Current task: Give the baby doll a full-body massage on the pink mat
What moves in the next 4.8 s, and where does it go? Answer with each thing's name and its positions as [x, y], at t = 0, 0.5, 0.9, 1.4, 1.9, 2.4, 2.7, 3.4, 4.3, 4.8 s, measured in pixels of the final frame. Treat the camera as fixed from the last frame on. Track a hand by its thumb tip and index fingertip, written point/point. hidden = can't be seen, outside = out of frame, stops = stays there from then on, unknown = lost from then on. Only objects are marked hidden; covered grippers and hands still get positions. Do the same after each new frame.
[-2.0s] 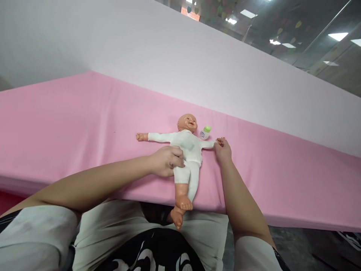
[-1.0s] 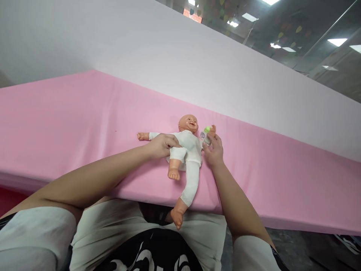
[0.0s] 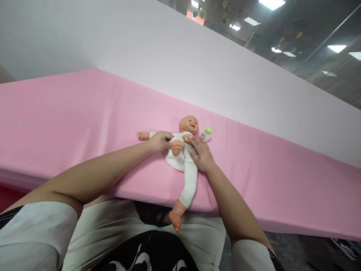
left hand: [176, 147]/[173, 146] [177, 170]/[172, 166] [173, 155]/[167, 152] [171, 148]/[167, 145] [175, 174]/[172, 172] [173, 149]/[175, 147] [171, 148]/[175, 147] [177, 173]/[174, 172] [176, 155]/[175, 155] [173, 175]/[176, 176]
right hand: [190, 150]/[190, 138] [221, 141]/[225, 140] [215, 139]/[221, 136] [198, 144]/[198, 137] [216, 146]/[224, 142] [204, 141]/[205, 135] [196, 146]/[194, 138] [216, 144]/[223, 141] [198, 145]/[199, 140] [217, 145]/[222, 143]

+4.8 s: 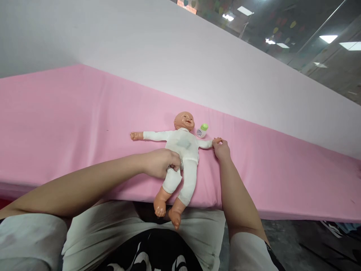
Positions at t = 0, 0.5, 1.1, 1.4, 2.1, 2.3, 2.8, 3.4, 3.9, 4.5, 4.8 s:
baby doll in white outfit: [182, 148] [182, 149] [176, 143] [175, 144] [175, 147] [176, 146] [176, 144] [176, 148] stops
left hand: [170, 174]/[173, 175] [175, 153]/[174, 150] [170, 137]/[165, 128] [171, 140]/[161, 123] [169, 146]/[178, 137] [169, 138]/[169, 123] unknown
right hand: [214, 141]/[218, 139] [195, 147]/[194, 142] [178, 172]/[171, 154] [173, 181]/[163, 174] [181, 158]/[186, 141] [179, 168]/[183, 150] [166, 213]/[169, 192] [180, 158]/[183, 141] [167, 209]/[169, 187] [175, 183]/[177, 169] [182, 155]/[184, 143]

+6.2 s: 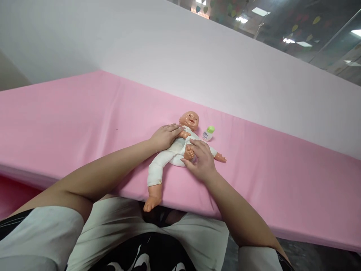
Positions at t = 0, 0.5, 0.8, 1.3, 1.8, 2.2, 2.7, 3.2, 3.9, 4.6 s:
left hand: [177, 136]/[184, 128] [160, 119]/[158, 119] [166, 123]/[164, 112] [177, 137]/[184, 129] [161, 118]/[158, 120] [168, 126]/[168, 116] [176, 137]/[184, 129] [159, 122]/[157, 121] [177, 135]/[183, 129] unknown
right hand: [184, 158]/[186, 148] [161, 229]/[172, 198] [164, 218]/[171, 192] [185, 158]/[189, 147] [166, 224]/[172, 194] [168, 210]/[172, 185] [189, 156]/[193, 142] [170, 199]/[168, 190] [192, 157]/[194, 144] [172, 197]/[174, 192]

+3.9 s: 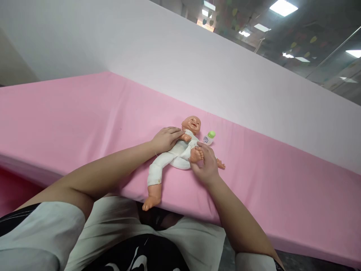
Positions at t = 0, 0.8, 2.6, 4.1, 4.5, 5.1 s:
baby doll in white outfit: [181, 151] [182, 149] [176, 141] [178, 143] [182, 144] [184, 145]
right hand: [193, 160]/[196, 147] [171, 199]/[174, 193] [196, 139]/[200, 131] [184, 143]/[197, 134] [188, 145]/[194, 136] [191, 144]/[196, 135]

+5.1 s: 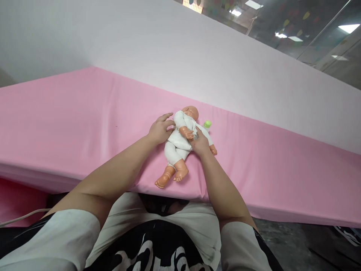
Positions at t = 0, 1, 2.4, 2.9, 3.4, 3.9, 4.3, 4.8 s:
left hand: [173, 129]/[176, 126] [171, 135]/[171, 116] [174, 152]/[181, 127] [185, 137]/[186, 127] [182, 140]/[185, 137] [184, 140]/[182, 142] stops
right hand: [187, 135]/[192, 126] [188, 135]/[196, 128] [188, 155]/[190, 131] [182, 147]/[186, 130] [188, 144]/[187, 142] [192, 143]/[185, 142] [190, 142]/[184, 141] [189, 141]/[185, 143]

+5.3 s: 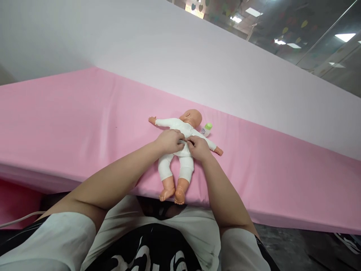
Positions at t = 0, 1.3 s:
left hand: [183, 144]/[183, 143] [184, 147]/[188, 130]
right hand: [188, 142]/[184, 142] [187, 142]/[188, 130]

